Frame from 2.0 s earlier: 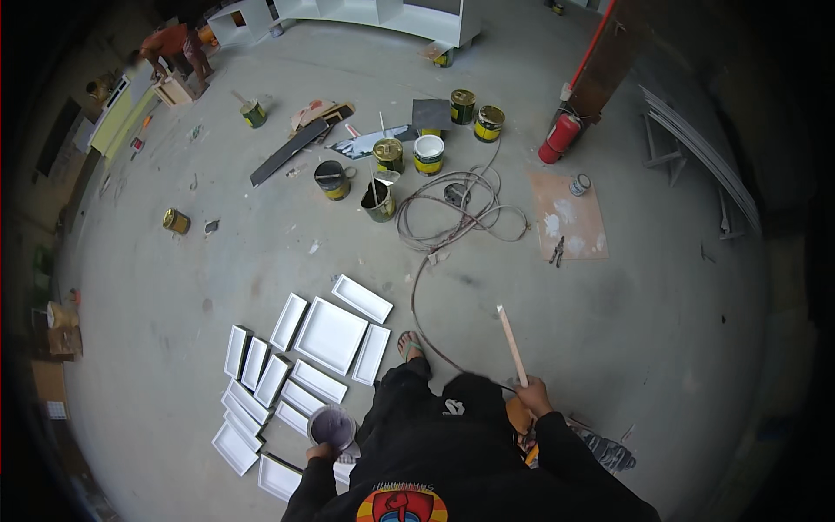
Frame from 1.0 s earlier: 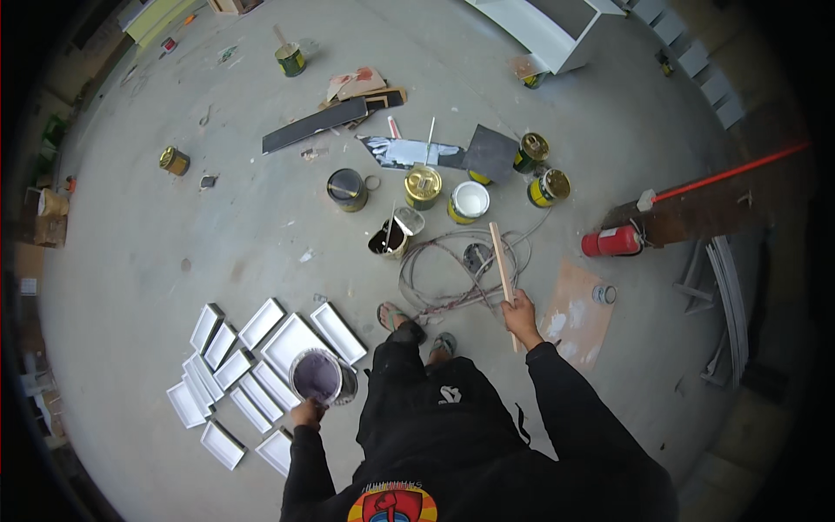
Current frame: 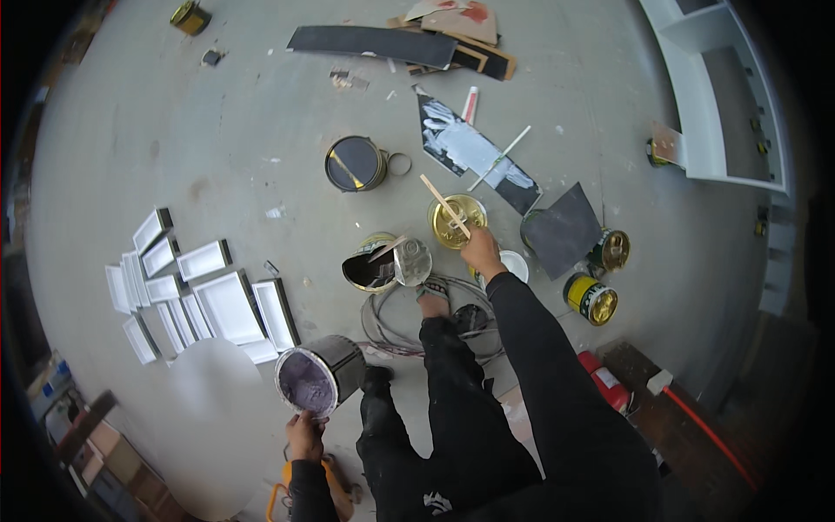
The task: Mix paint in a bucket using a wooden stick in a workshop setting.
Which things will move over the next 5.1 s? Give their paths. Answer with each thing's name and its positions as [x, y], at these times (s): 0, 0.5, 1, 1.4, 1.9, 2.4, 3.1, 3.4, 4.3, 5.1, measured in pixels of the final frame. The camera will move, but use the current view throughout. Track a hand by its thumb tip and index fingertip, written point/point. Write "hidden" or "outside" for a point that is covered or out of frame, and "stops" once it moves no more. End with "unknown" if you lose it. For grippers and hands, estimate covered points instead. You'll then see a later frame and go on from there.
bucket of purple paint: [320, 376] [343, 333] [332, 307] [328, 313] [315, 320] stops
wooden stirring stick: [449, 211] [440, 214] [479, 188] [505, 212] [400, 362] [334, 376] [335, 356] [335, 351] [336, 362] [417, 340]
green and yellow can with gold lid: [458, 222] [451, 218] [469, 217] [472, 238] [370, 366] [353, 373] [355, 361] [355, 361] [357, 363] [383, 357]
left hand: [309, 412]/[311, 410] [350, 357]/[351, 358] [343, 327]/[342, 326] [334, 331]/[339, 335] [359, 344]/[375, 341] [348, 382]/[357, 385] [360, 384]/[369, 378] [360, 385]/[368, 379] [362, 384]/[372, 377] [369, 360]/[376, 362]
right hand: [464, 241]/[466, 230] [464, 233]/[464, 217] [484, 215]/[493, 212] [507, 243]/[515, 243] [409, 382]/[413, 379] [346, 382]/[357, 381] [344, 358]/[350, 354] [345, 355]/[350, 350] [346, 365]/[352, 361] [418, 366]/[426, 365]

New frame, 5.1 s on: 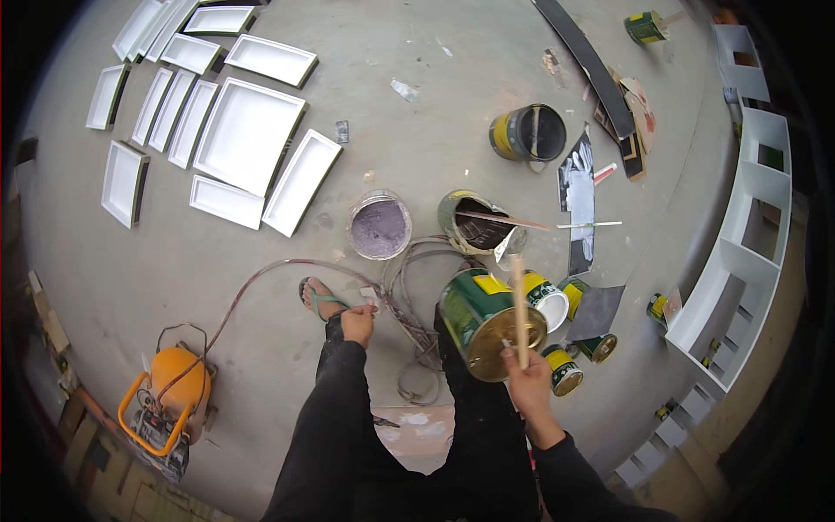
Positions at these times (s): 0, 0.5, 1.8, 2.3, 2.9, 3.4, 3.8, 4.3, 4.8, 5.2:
bucket of purple paint: [380, 224] [380, 224] [358, 258] [222, 392] [113, 423] [87, 388] [72, 350] [41, 296] hidden hidden
wooden stirring stick: [522, 326] [625, 291] [603, 269] [444, 278] [241, 199] [63, 189] [107, 177] hidden [60, 109] [70, 76]
green and yellow can with gold lid: [491, 324] [591, 279] [557, 241] [557, 241] hidden hidden hidden hidden hidden hidden
left hand: [372, 302]/[377, 309] [355, 266]/[350, 272] [351, 281]/[341, 285] [245, 398]/[243, 398] [144, 432]/[148, 432] [110, 402]/[116, 405] [96, 372]/[101, 376] [58, 300]/[60, 305] [30, 235]/[30, 238] unknown
right hand: [510, 351]/[508, 354] [616, 291]/[608, 296] [595, 296]/[596, 304] [474, 321]/[486, 312] [265, 229]/[275, 225] [67, 201]/[76, 189] [108, 194]/[113, 196] unknown

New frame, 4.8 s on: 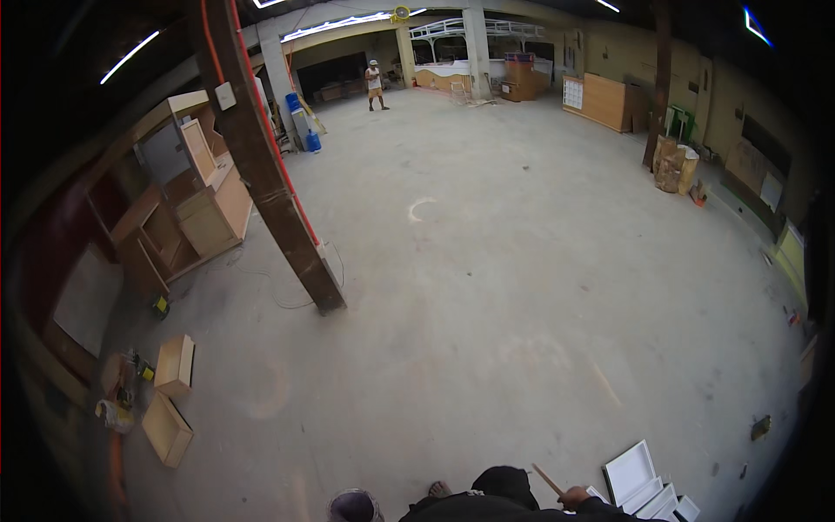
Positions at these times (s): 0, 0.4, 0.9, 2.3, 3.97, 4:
bucket of purple paint: [354, 506] [346, 427] [374, 379] hidden [301, 176] [301, 174]
wooden stirring stick: [551, 483] [540, 415] [471, 231] [420, 192] [345, 147] [342, 144]
left hand: outside [350, 447]/[337, 446] [373, 388]/[363, 390] [337, 236]/[332, 243] [302, 175]/[300, 177] [301, 173]/[300, 176]
right hand: [556, 499]/[561, 503] [545, 436]/[547, 435] [485, 251]/[486, 254] [424, 193]/[428, 196] [352, 147]/[353, 148] [347, 144]/[348, 145]

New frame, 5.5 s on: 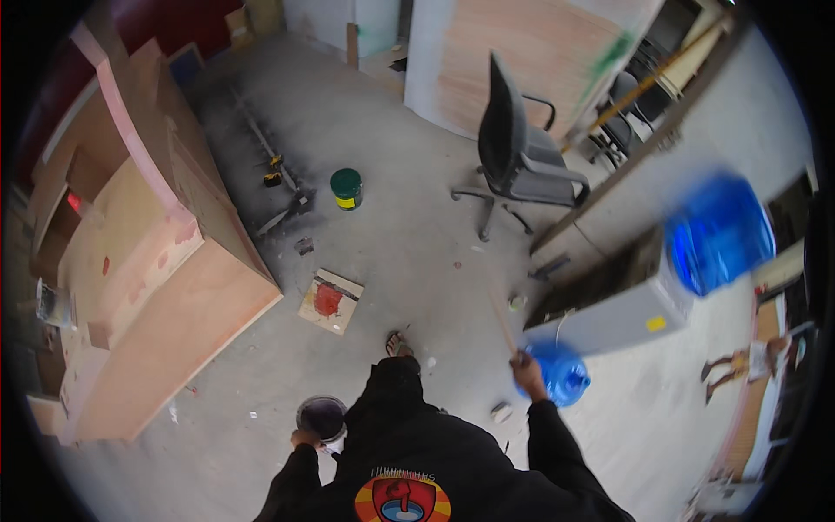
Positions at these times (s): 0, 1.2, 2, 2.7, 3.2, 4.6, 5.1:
bucket of purple paint: [322, 420] [343, 282] [279, 205] [281, 226] [285, 224] stops
wooden stirring stick: [505, 329] [374, 123] [261, 173] [257, 189] [280, 181] [291, 193] [291, 190]
left hand: [319, 446]/[310, 438] [353, 288]/[353, 298] [280, 210]/[284, 217] [277, 236]/[276, 240] [281, 235]/[278, 239] [283, 229]/[283, 232] [283, 226]/[283, 231]
right hand: [512, 360]/[519, 353] [396, 124]/[391, 121] [279, 157]/[273, 162] [265, 172]/[261, 178] [283, 164]/[283, 168] [294, 180]/[294, 183] [294, 178]/[294, 180]

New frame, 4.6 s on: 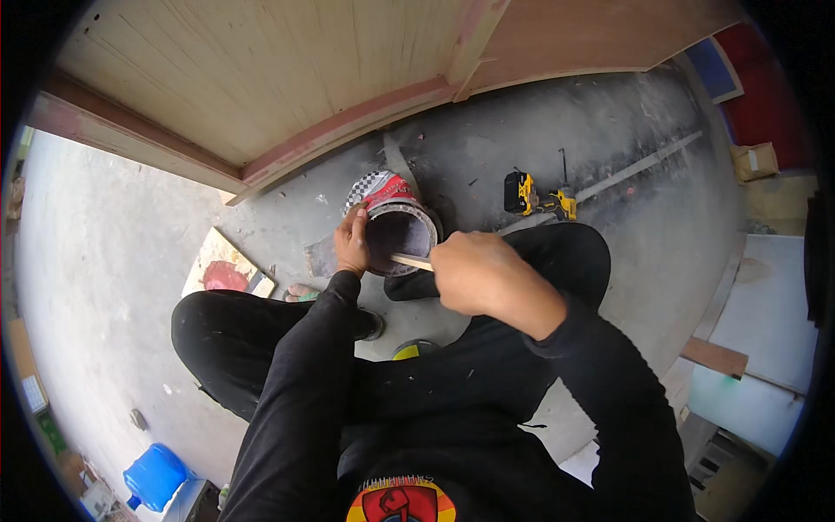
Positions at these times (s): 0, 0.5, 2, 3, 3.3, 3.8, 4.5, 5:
wooden stirring stick: [417, 262] [428, 262] [429, 258] [423, 261] [412, 248] [401, 261] [413, 244] [409, 244]
left hand: [361, 210]/[368, 205] [372, 208]/[374, 203] [370, 206]/[373, 200] [352, 210]/[362, 202] [351, 213]/[361, 205] [340, 216]/[353, 208] [358, 213]/[366, 207] [347, 212]/[361, 211]
right hand: [455, 277]/[452, 272] [464, 278]/[464, 276] [473, 260]/[465, 258] [462, 269]/[454, 269] [435, 264]/[431, 260] [432, 282]/[429, 278] [429, 275]/[427, 267] [430, 267]/[428, 260]

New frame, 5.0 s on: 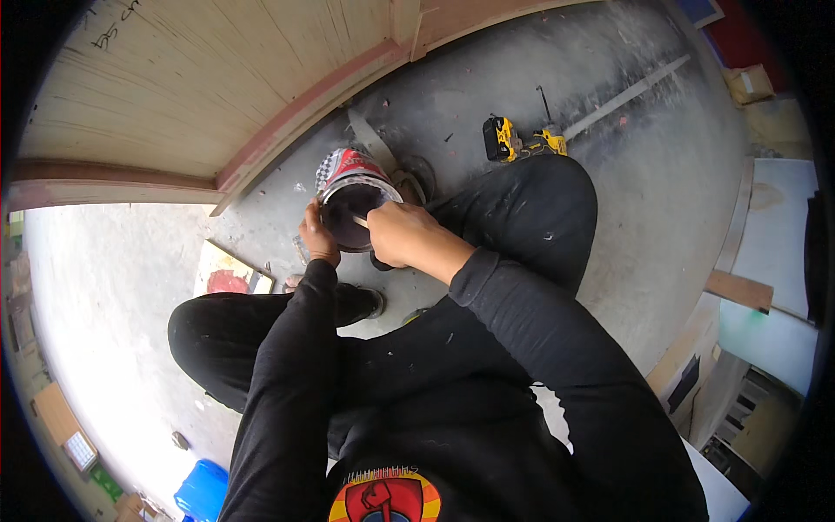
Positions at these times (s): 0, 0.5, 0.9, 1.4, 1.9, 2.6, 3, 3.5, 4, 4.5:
bucket of purple paint: [357, 202] [353, 204] [353, 199] [339, 205] [329, 208] [339, 204] [334, 205] [327, 204] [334, 202] [341, 202]
wooden stirring stick: [363, 222] [363, 221] [361, 220] [347, 242] [344, 254] [345, 254] [340, 232] [335, 225] [336, 222] [346, 229]
left hand: [309, 205]/[324, 199] [306, 207]/[316, 199] [300, 204]/[315, 197] [287, 209]/[309, 199] [280, 214]/[299, 205] [286, 210]/[303, 204] [281, 213]/[298, 204] [276, 215]/[292, 203] [282, 210]/[301, 202] [294, 202]/[305, 203]
right hand: [388, 240]/[387, 234] [386, 237]/[384, 230] [382, 238]/[382, 233] [377, 267]/[376, 263] [387, 282]/[388, 278] [380, 297]/[384, 293] [366, 268]/[364, 262] [357, 264]/[357, 260] [361, 250]/[362, 247] [385, 238]/[384, 234]

